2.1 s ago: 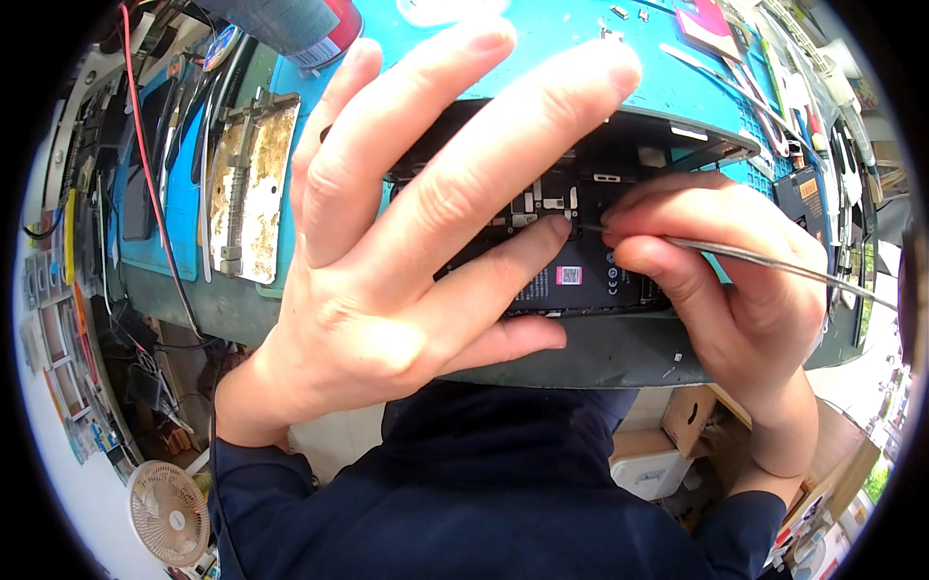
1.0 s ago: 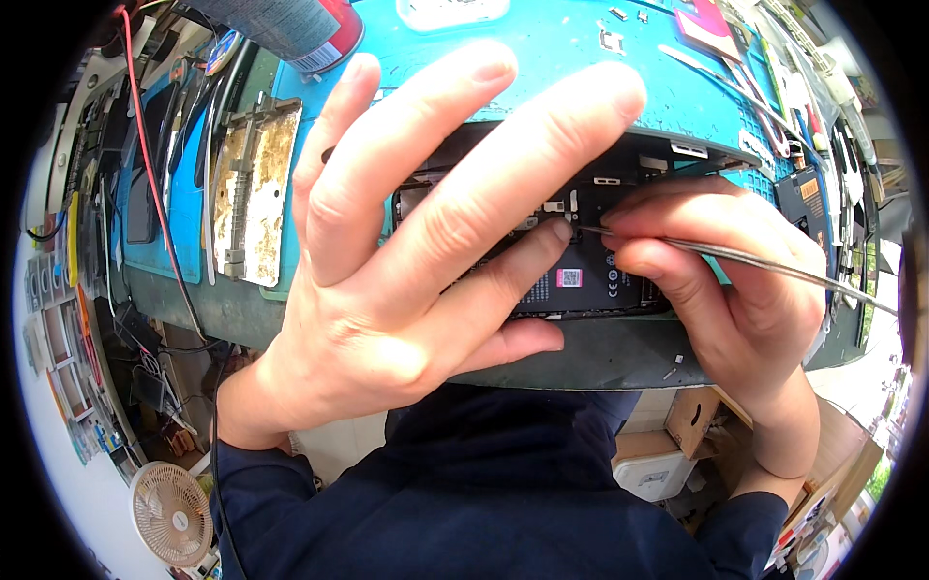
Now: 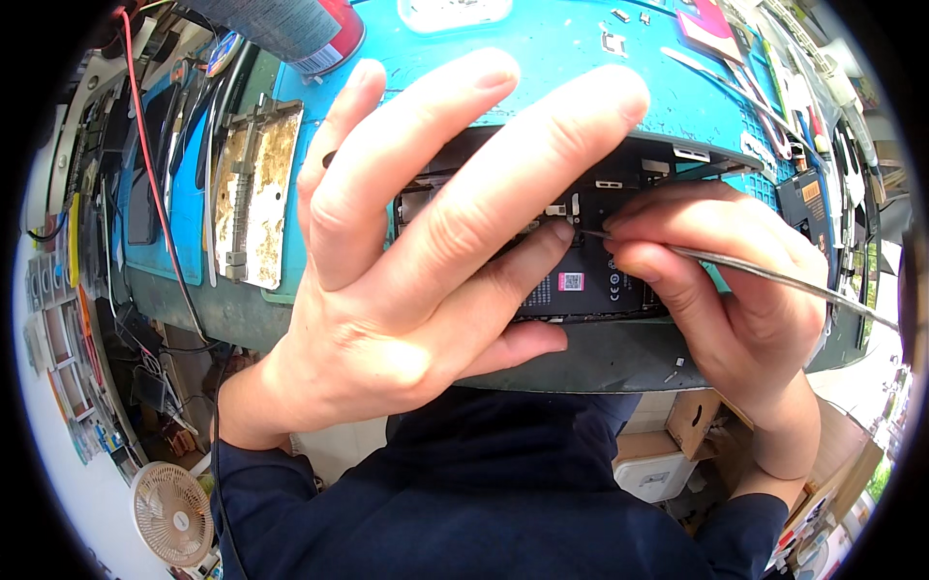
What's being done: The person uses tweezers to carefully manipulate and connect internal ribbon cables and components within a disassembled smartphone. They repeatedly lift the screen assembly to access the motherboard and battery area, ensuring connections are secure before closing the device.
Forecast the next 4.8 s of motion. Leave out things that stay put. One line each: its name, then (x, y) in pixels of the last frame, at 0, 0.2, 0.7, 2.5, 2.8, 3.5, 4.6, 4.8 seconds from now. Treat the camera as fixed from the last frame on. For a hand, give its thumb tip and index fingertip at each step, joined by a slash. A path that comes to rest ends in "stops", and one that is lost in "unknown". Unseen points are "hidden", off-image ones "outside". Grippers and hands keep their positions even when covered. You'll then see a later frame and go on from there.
metal tweezers with yellow mark: (742, 265) (742, 266) (741, 263) (742, 259) (742, 258) (753, 276) (754, 291) (755, 282)

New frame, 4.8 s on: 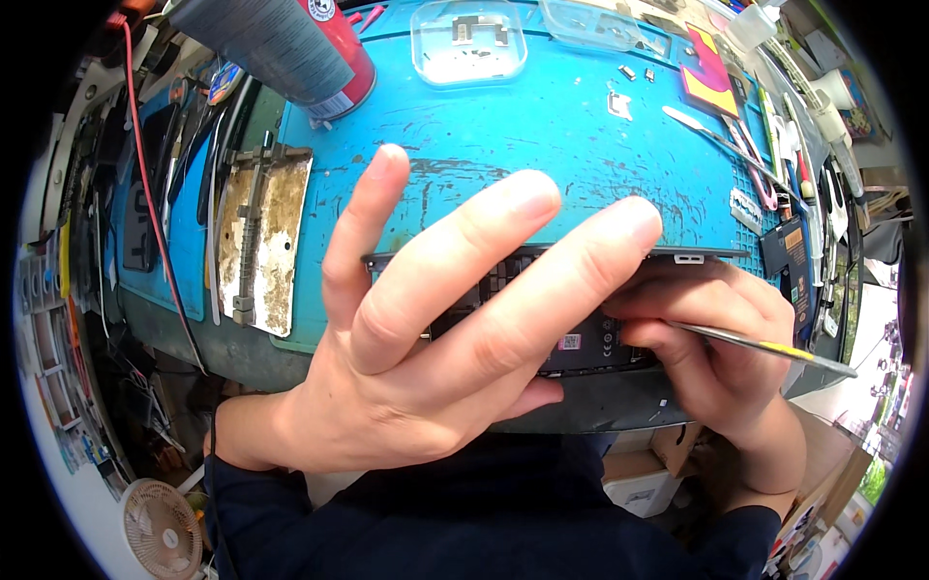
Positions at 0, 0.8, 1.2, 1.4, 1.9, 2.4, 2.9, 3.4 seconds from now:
metal tweezers with yellow mark: (734, 338) (725, 341) (727, 337) (726, 334) (724, 335) (724, 322) (722, 326) (723, 334)
left hand: (558, 388)/(553, 302) (555, 379)/(551, 293) (555, 377)/(555, 292) (553, 373)/(554, 292) (545, 373)/(543, 292) stops
right hand: (614, 340)/(627, 301) (613, 335)/(624, 299) (618, 332)/(626, 297) (620, 326)/(624, 295) (622, 319)/(626, 295) (629, 303)/(634, 288) (620, 308)/(627, 288) (623, 307)/(629, 293)

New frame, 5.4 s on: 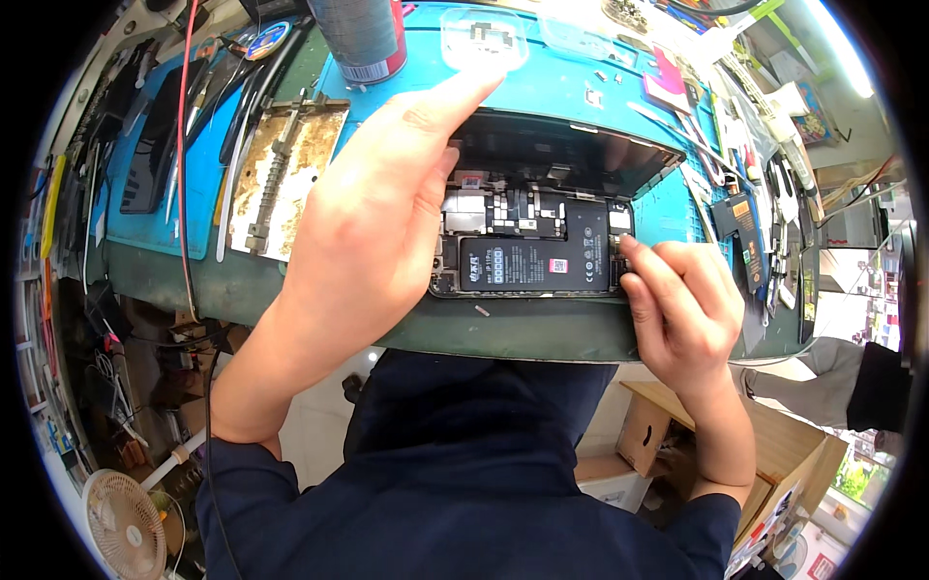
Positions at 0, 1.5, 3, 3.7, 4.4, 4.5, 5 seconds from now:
black smartphone: (534, 241) (528, 256) (518, 250) (473, 238) (497, 252) (510, 253) (532, 257)
left hand: (431, 148)/(491, 78) (452, 261)/(480, 212) (399, 296)/(461, 133) (398, 305)/(417, 128) (411, 308)/(474, 152) (423, 310)/(492, 150) (437, 311)/(511, 157)
right hand: (627, 275)/(633, 243) (637, 267)/(655, 219) (587, 313)/(616, 204) (408, 410)/(403, 402) (435, 424)/(439, 416) (442, 423)/(442, 415) (469, 420)/(466, 406)

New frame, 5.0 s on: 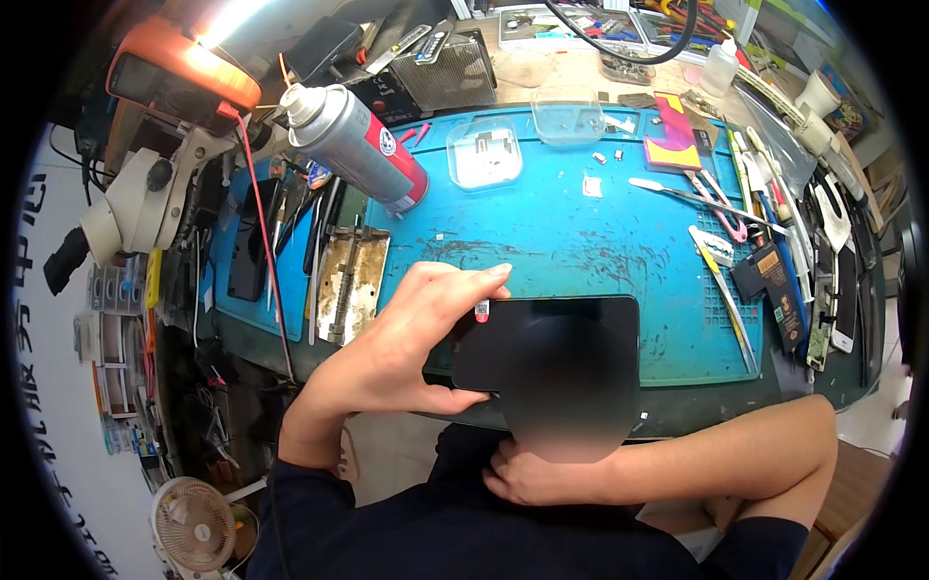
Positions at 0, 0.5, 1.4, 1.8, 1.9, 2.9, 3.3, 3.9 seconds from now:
black smartphone: (544, 345) (546, 345) (549, 344) (549, 345) (545, 348) (548, 347) (537, 328) (581, 299)
left hand: (474, 387)/(510, 268) (472, 387)/(508, 272) (472, 382)/(515, 270) (477, 390)/(520, 275) (477, 394)/(514, 278) (484, 389)/(519, 269) (483, 391)/(517, 265) (408, 303)/(314, 186)
right hand: (517, 474)/(515, 463) (519, 470)/(516, 460) (535, 447)/(536, 438) (534, 446)/(542, 444) (533, 449)/(540, 447) (536, 462)/(528, 451) (515, 425)/(472, 388) (591, 352)/(606, 243)

